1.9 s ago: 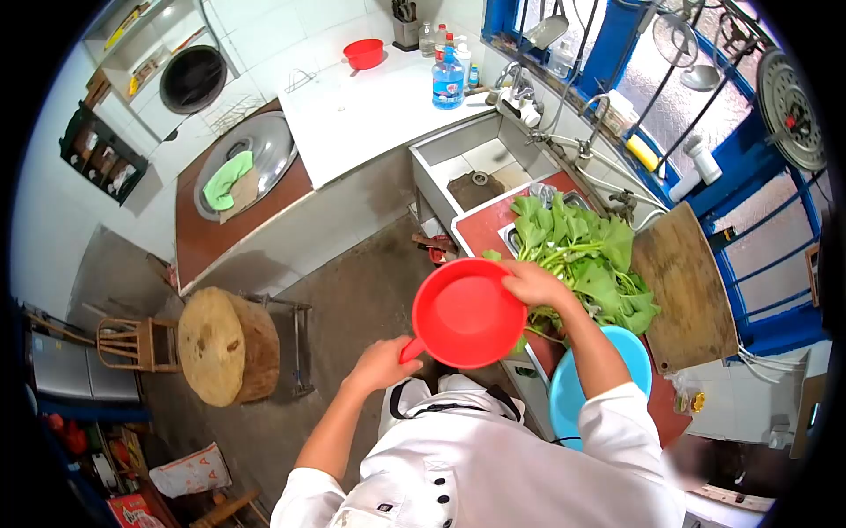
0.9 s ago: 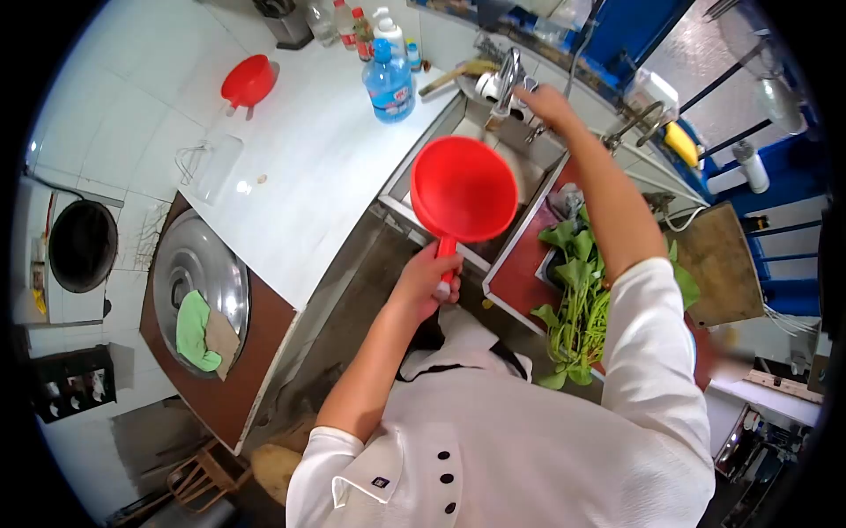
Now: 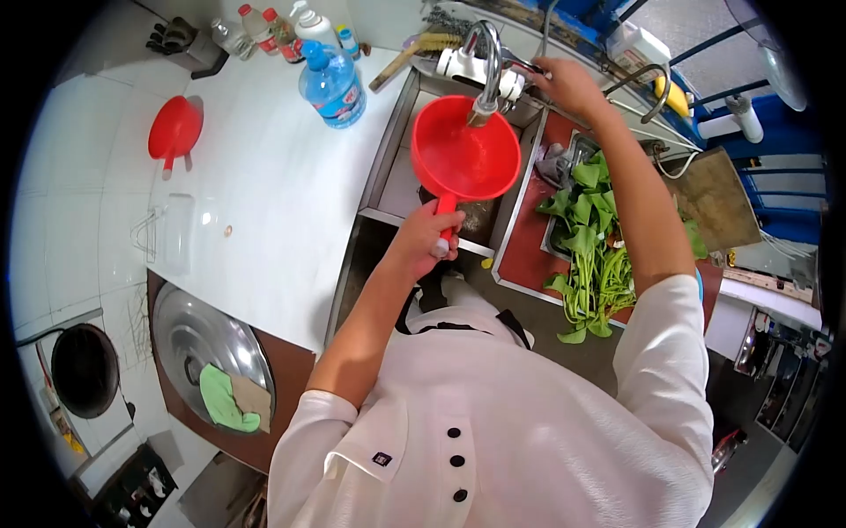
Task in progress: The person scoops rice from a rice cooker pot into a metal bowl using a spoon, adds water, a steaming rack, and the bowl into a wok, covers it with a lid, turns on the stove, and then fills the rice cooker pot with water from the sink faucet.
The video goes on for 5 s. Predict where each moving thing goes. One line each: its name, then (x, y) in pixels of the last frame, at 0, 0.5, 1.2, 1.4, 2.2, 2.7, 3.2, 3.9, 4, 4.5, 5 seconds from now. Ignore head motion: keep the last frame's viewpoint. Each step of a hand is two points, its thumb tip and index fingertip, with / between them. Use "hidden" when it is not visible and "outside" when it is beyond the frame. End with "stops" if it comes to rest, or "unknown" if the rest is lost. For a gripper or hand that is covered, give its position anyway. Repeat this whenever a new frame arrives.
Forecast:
left hand: (462, 213)/(457, 211) (461, 209)/(456, 202) (458, 206)/(449, 201) (458, 206)/(449, 201) (455, 217)/(446, 214) (453, 216)/(448, 211) (442, 216)/(437, 214) (448, 218)/(445, 208) (451, 218)/(446, 208) (450, 219)/(447, 212) (447, 216)/(446, 205)
right hand: (531, 78)/(530, 55) (536, 114)/(545, 85) (554, 214)/(550, 203) (550, 215)/(543, 207) (539, 219)/(530, 211) (534, 213)/(522, 207) (504, 118)/(495, 112) (535, 78)/(540, 80) (533, 78)/(540, 80) (540, 87)/(543, 85) unknown

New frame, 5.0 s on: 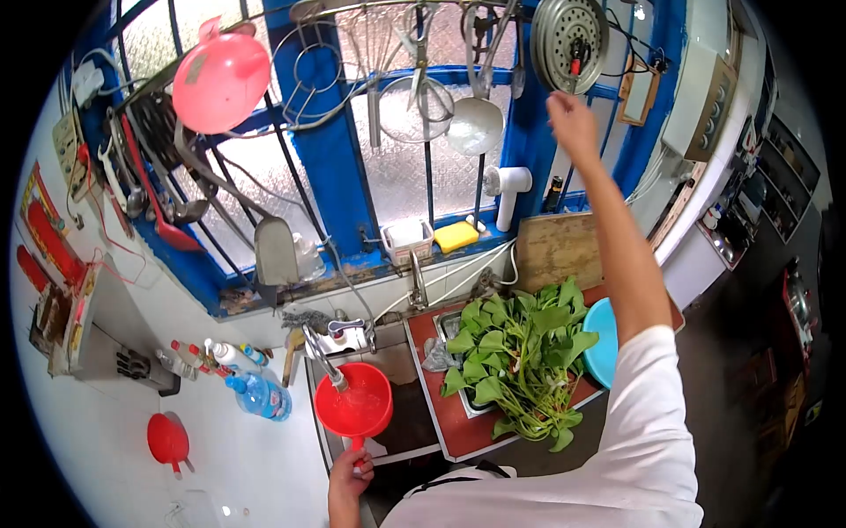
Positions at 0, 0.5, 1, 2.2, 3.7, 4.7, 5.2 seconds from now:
red-handled scissors: (576, 63) (584, 64) (458, 48) hidden hidden hidden hidden
right hand: (550, 97)/(552, 95) (572, 81)/(575, 91) (457, 77)/(472, 95) (378, 388)/(375, 392) (357, 339)/(355, 319) (354, 343)/(355, 323) (349, 347)/(352, 329)

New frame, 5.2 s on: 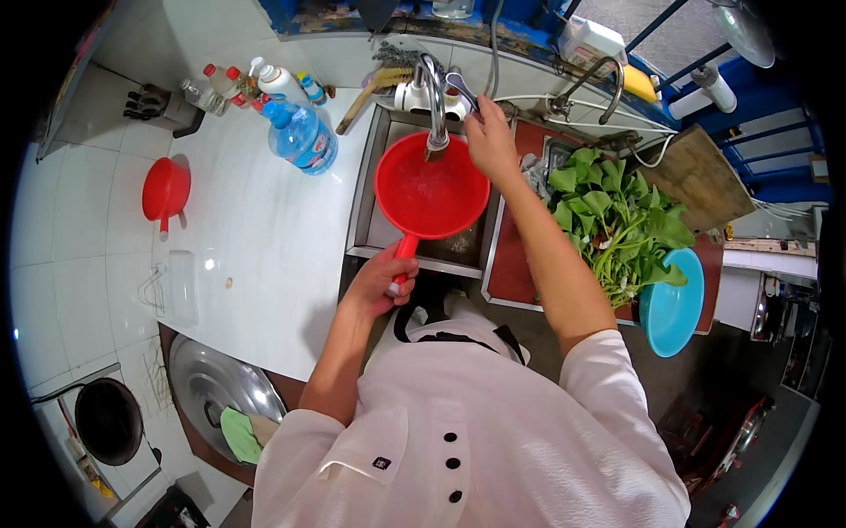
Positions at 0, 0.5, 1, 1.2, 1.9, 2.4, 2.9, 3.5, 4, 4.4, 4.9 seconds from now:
red plastic water scoop: (431, 186) (428, 195) (435, 217) (446, 234) (495, 264) (511, 262) (524, 283) (589, 361) (680, 396) (711, 400) (741, 393)
round perforated metal steaming rack: hidden hidden hidden hidden hidden hidden (751, 234) (694, 334) (711, 448) (680, 458) (678, 463)
left hand: (416, 262)/(418, 245) (406, 266)/(412, 248) (406, 295)/(410, 275) (428, 316)/(430, 294) (486, 342)/(483, 328) (494, 340)/(493, 324) (482, 349)/(485, 326) (551, 409)/(555, 386) (653, 428)/(653, 416) (702, 411)/(699, 402) (737, 395)/(735, 391)
right hand: (469, 113)/(481, 94) (454, 125)/(457, 115) (761, 143)/(751, 143) unknown

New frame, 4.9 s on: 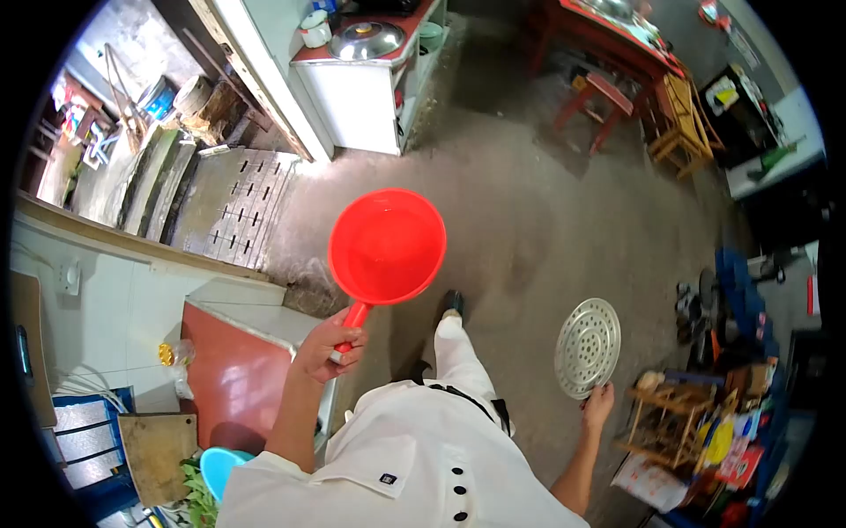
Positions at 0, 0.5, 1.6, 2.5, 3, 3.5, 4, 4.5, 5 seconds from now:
red plastic water scoop: (387, 248) (394, 71) outside outside outside outside outside outside (387, 14)
round perforated metal steaming rack: (588, 347) (545, 90) outside (379, 12) stops
metal bowl of rice: hidden outside outside outside outside outside outside outside (378, 6)
left hand: (358, 332)/(365, 313) (388, 91)/(388, 92) outside outside outside outside outside outside (428, 3)/(418, 15)
right hand: (597, 383)/(599, 376) (574, 106)/(573, 107) outside outside outside outside outside outside outside

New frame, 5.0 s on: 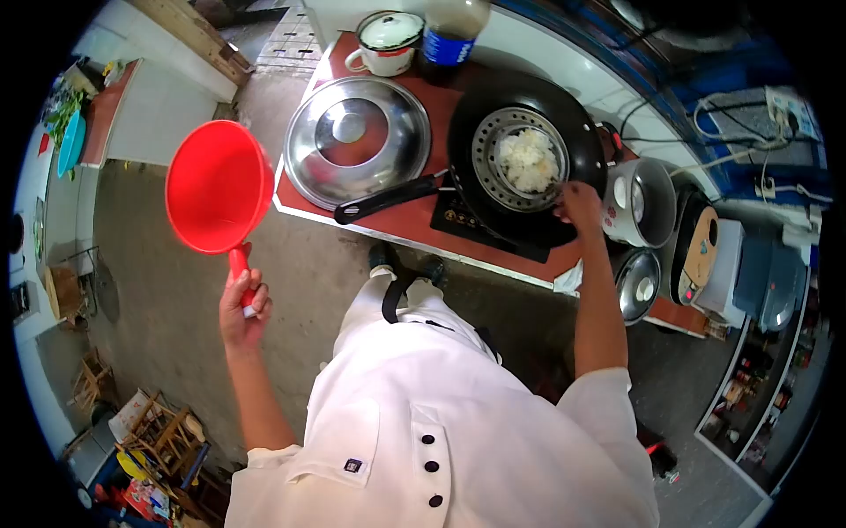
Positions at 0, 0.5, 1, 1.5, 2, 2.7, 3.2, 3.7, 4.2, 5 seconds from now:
red plastic water scoop: (218, 187) (219, 244) (209, 284) (238, 220) (328, 133) stops
large steel wok lid with knob: (357, 141) (350, 141) (326, 140) (332, 87) (542, 163) (526, 157) stops
left hand: (242, 272)/(246, 247) (241, 310)/(243, 291) (234, 339)/(235, 323) (256, 271)/(263, 253) (305, 197)/(310, 189) (301, 193)/(296, 186) (380, 211)/(379, 183) (380, 162)/(380, 137) (313, 183)/(294, 142) (283, 253)/(271, 240)
right hand: (559, 190)/(561, 189) (350, 143)/(342, 117) (320, 142)/(309, 121) (408, 81)/(404, 15) (570, 170)/(573, 140) (552, 164)/(554, 133) (561, 166)/(578, 138) (519, 291)/(525, 283) (520, 281)/(525, 275) (497, 287)/(502, 280)

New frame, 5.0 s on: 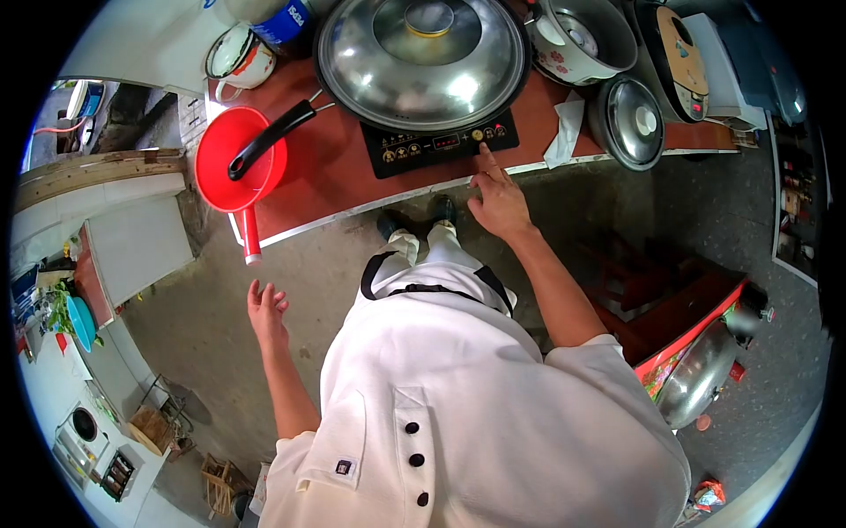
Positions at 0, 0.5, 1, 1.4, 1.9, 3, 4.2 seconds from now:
right hand: (477, 197)/(478, 188) (473, 183)/(472, 173) (470, 189)/(469, 178) (464, 185)/(464, 175) (466, 184)/(464, 175) (422, 201)/(418, 191) (466, 185)/(464, 174)

